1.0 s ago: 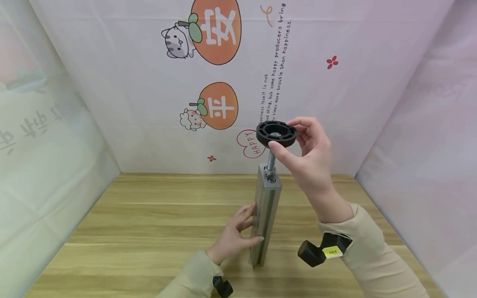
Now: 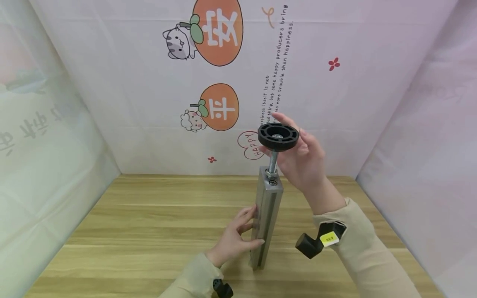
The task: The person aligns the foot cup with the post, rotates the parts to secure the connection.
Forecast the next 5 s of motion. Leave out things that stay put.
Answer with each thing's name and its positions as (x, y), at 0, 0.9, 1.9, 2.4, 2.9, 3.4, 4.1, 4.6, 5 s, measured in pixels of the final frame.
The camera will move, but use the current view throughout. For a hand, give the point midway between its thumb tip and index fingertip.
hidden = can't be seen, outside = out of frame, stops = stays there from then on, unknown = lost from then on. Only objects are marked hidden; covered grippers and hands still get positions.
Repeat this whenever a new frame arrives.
right hand: (288, 122) (287, 132) (290, 134) (286, 136) (283, 137) (292, 134) (281, 125) (286, 130) (291, 132)

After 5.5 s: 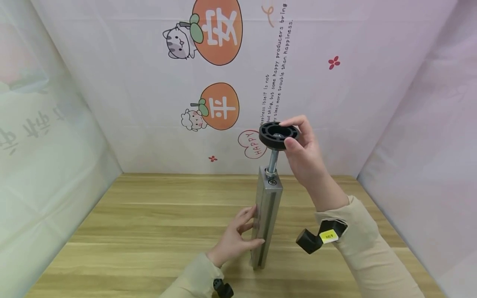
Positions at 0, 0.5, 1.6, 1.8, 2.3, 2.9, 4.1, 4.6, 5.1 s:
right hand: (289, 133) (285, 133) (279, 137) (289, 131) (287, 127) (292, 133) (293, 133) stops

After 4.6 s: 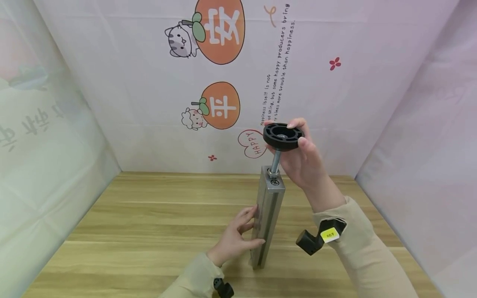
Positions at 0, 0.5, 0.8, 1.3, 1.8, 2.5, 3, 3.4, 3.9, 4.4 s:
right hand: (297, 134) (298, 136) (293, 137) (285, 138) (297, 139) (290, 127) (294, 126) (299, 130) (296, 133) (295, 133)

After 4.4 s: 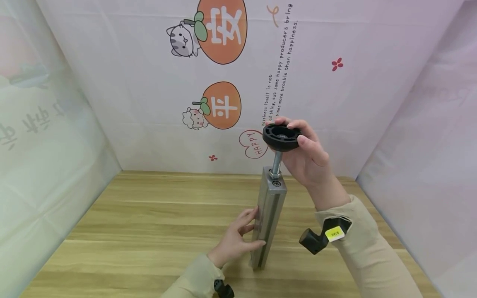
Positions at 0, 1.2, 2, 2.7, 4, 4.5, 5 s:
right hand: (297, 134) (281, 137) (284, 128) (295, 130) stops

